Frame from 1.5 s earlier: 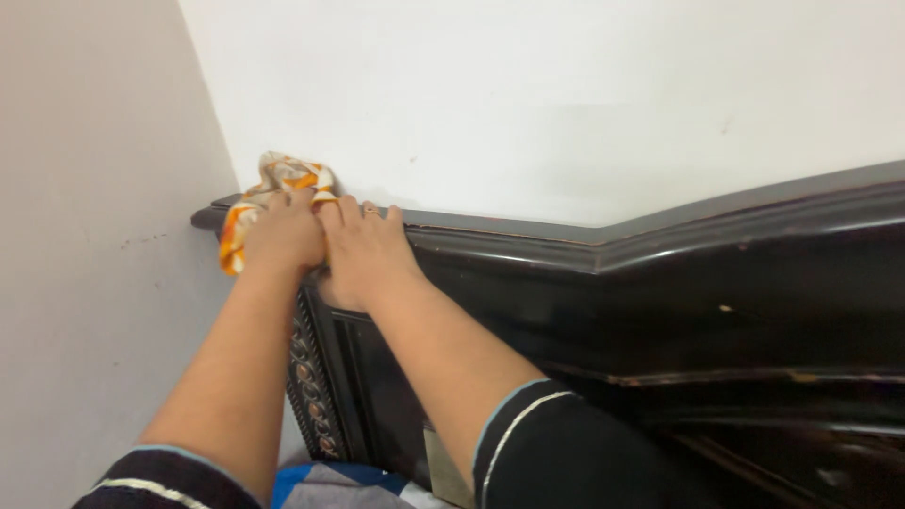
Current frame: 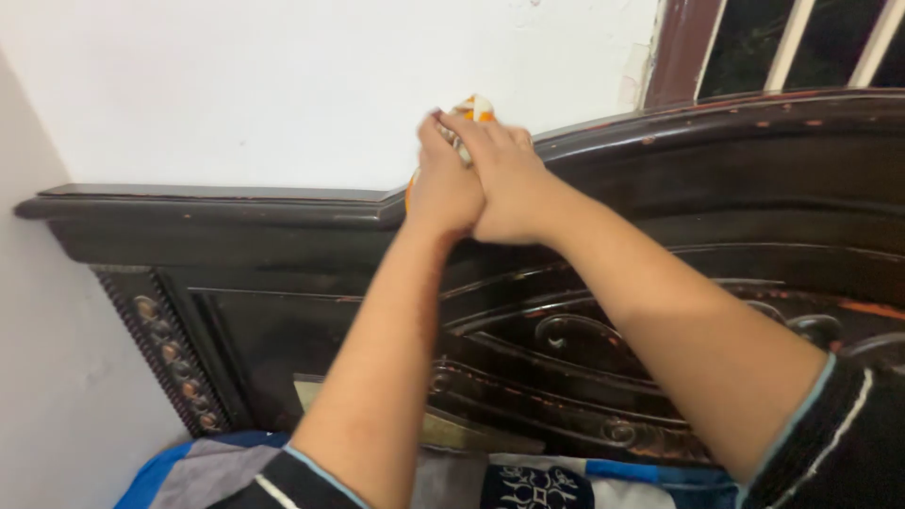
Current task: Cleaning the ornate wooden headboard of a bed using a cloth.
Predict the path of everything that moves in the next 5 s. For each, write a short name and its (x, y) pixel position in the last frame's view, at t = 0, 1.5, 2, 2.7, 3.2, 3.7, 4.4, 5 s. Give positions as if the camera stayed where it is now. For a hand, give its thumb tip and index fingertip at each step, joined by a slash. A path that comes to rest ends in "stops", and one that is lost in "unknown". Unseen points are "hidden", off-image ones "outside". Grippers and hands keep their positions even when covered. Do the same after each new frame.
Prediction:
orange and white patterned cloth: (460, 141) (545, 141) (603, 110) (634, 105) (511, 144) (537, 134) (538, 103) (769, 6)
left hand: (480, 156)/(434, 117) (448, 154)/(460, 160) (474, 141)/(473, 149) (468, 135)/(487, 145) (448, 136)/(464, 165) (416, 117)/(455, 125) (525, 106)/(530, 110) (806, 1)/(750, 37)
right hand: (452, 219)/(445, 112) (524, 148)/(545, 121) (598, 122)/(617, 101) (625, 123)/(637, 99) (490, 175)/(493, 146) (526, 163)/(538, 129) (512, 180)/(519, 119) (715, 126)/(796, 7)

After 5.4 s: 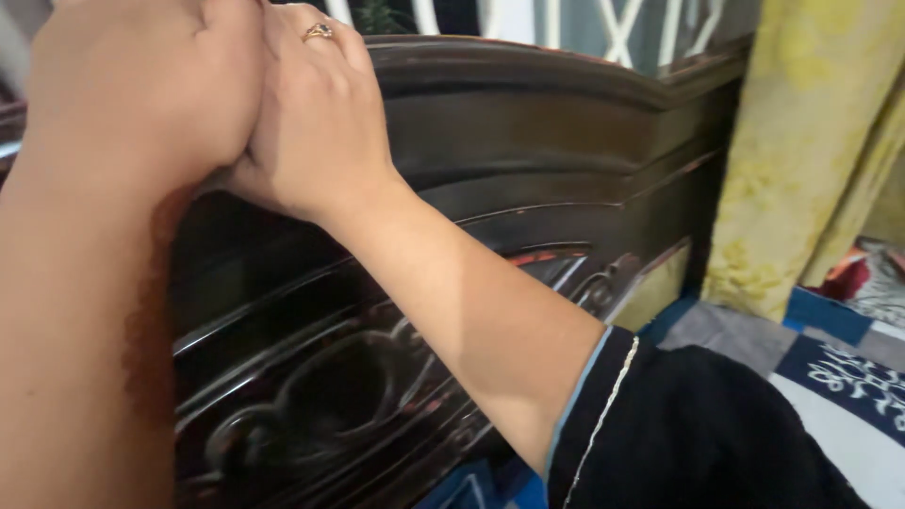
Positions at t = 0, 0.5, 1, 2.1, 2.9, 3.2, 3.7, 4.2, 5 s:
orange and white patterned cloth: (268, 19) (458, 17) (619, 79) hidden (678, 89) (635, 104) (585, 214) (654, 214) (696, 199)
left hand: outside/(220, 33) (483, 7)/(441, 33) (707, 64)/(657, 95) (756, 61)/(711, 86) (697, 93)/(660, 110) (646, 119)/(615, 127) (584, 262)/(584, 220) (635, 258)/(641, 228) (679, 225)/(690, 189)
right hand: (204, 129)/(226, 6) (411, 120)/(459, 36) (646, 117)/(680, 79) (714, 109)/(746, 70) (651, 138)/(689, 94) (601, 161)/(638, 111) (553, 259)/(570, 223) (625, 261)/(640, 225) (681, 222)/(690, 190)

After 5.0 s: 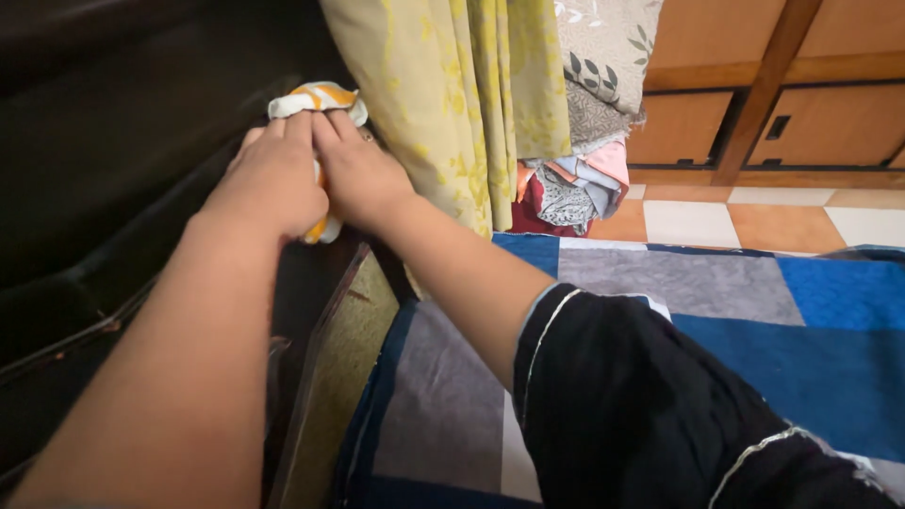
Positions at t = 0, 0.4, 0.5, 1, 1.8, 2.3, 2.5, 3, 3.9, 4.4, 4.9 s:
orange and white patterned cloth: (318, 134) (325, 156) (317, 165) (226, 237) outside hidden hidden hidden hidden outside (81, 262)
left hand: (309, 181)/(304, 121) (285, 220)/(294, 145) (261, 238)/(277, 165) (138, 290)/(154, 223) outside unknown
right hand: (318, 172)/(310, 122) (325, 170)/(314, 131) (320, 176)/(308, 141) (234, 259)/(211, 205) outside unknown

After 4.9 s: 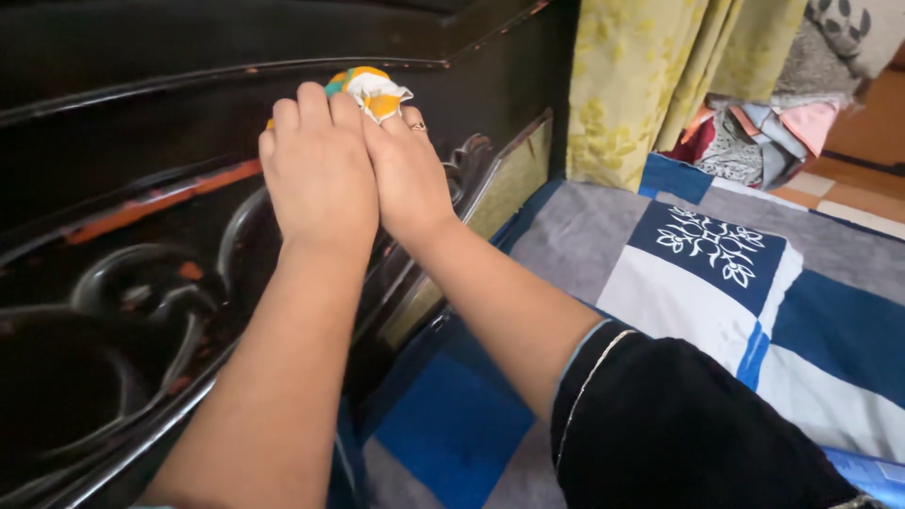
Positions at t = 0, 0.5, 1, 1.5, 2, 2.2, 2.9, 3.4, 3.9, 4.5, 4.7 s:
orange and white patterned cloth: (368, 102) (378, 104) (225, 106) outside outside outside outside outside outside outside outside
left hand: (346, 137)/(336, 115) (356, 135)/(349, 119) (183, 153)/(171, 126) outside outside outside outside outside outside outside outside
right hand: (355, 151)/(340, 106) (367, 149)/(357, 120) (220, 167)/(188, 130) outside outside outside outside outside outside outside outside

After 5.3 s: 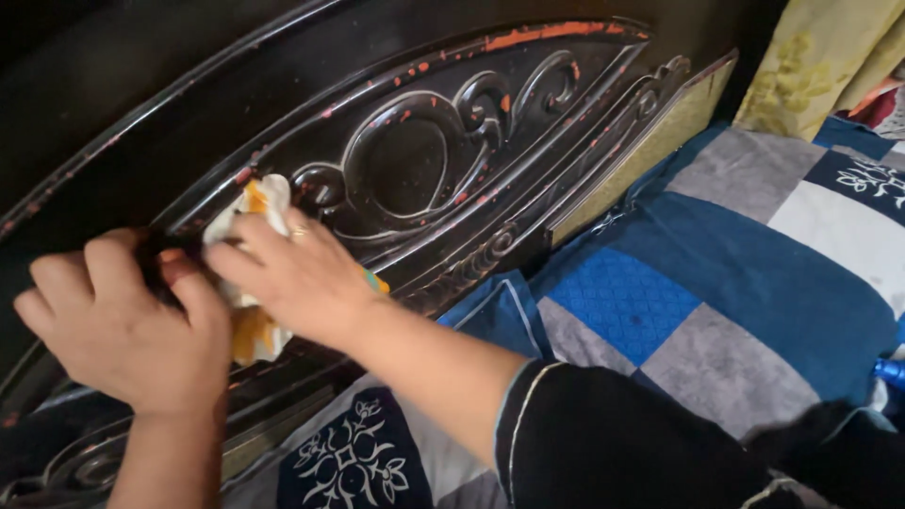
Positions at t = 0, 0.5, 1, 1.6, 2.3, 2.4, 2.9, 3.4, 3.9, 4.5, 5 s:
orange and white patterned cloth: (262, 262) (326, 190) (362, 179) (349, 209) (418, 180) (403, 204) (427, 184) (459, 200) (449, 246) (419, 258) (376, 300)
left hand: (164, 290)/(147, 270) (234, 221)/(220, 184) (256, 184)/(256, 174) (271, 188)/(252, 189) (332, 194)/(276, 161) (331, 192)/(277, 161) (324, 205)/(275, 169) (314, 207)/(268, 174) (311, 205)/(264, 175) (312, 205)/(264, 172) (286, 217)/(273, 182)
right hand: (253, 275)/(224, 256) (335, 211)/(334, 153) (364, 195)/(346, 153) (350, 213)/(329, 188) (419, 201)/(421, 154) (400, 234)/(393, 186) (438, 208)/(418, 168) (461, 216)/(445, 187) (455, 251)/(435, 233) (428, 269)/(406, 246) (381, 325)/(366, 310)

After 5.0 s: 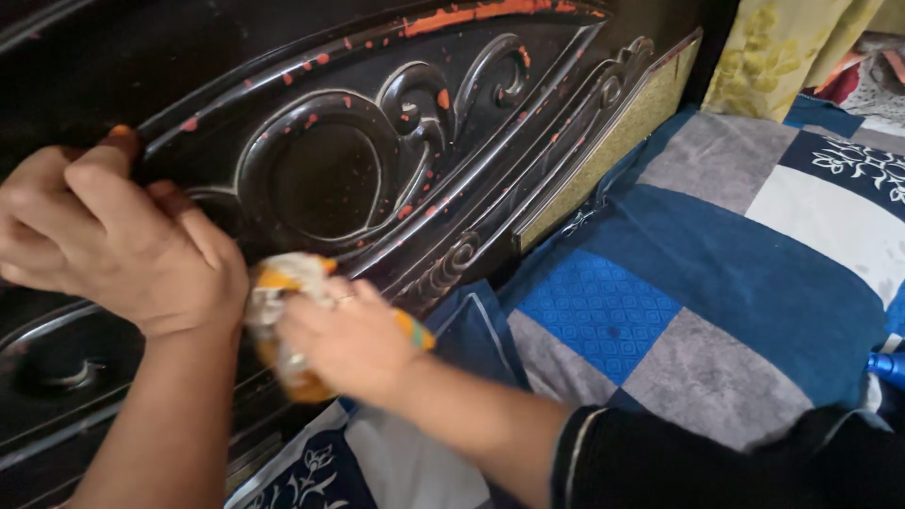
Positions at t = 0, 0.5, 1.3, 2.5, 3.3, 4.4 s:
orange and white patterned cloth: (304, 318) (367, 286) (312, 314) (412, 226) (421, 254) (532, 128)
left hand: (167, 227)/(137, 184) (148, 240)/(146, 180) (135, 244)/(135, 183) (353, 200)/(335, 143) (371, 194)/(359, 171) (414, 188)/(363, 165)
right hand: (311, 346)/(291, 330) (375, 304)/(358, 290) (325, 328)/(301, 315) (419, 240)/(401, 218) (421, 268)/(407, 252) (540, 134)/(524, 114)

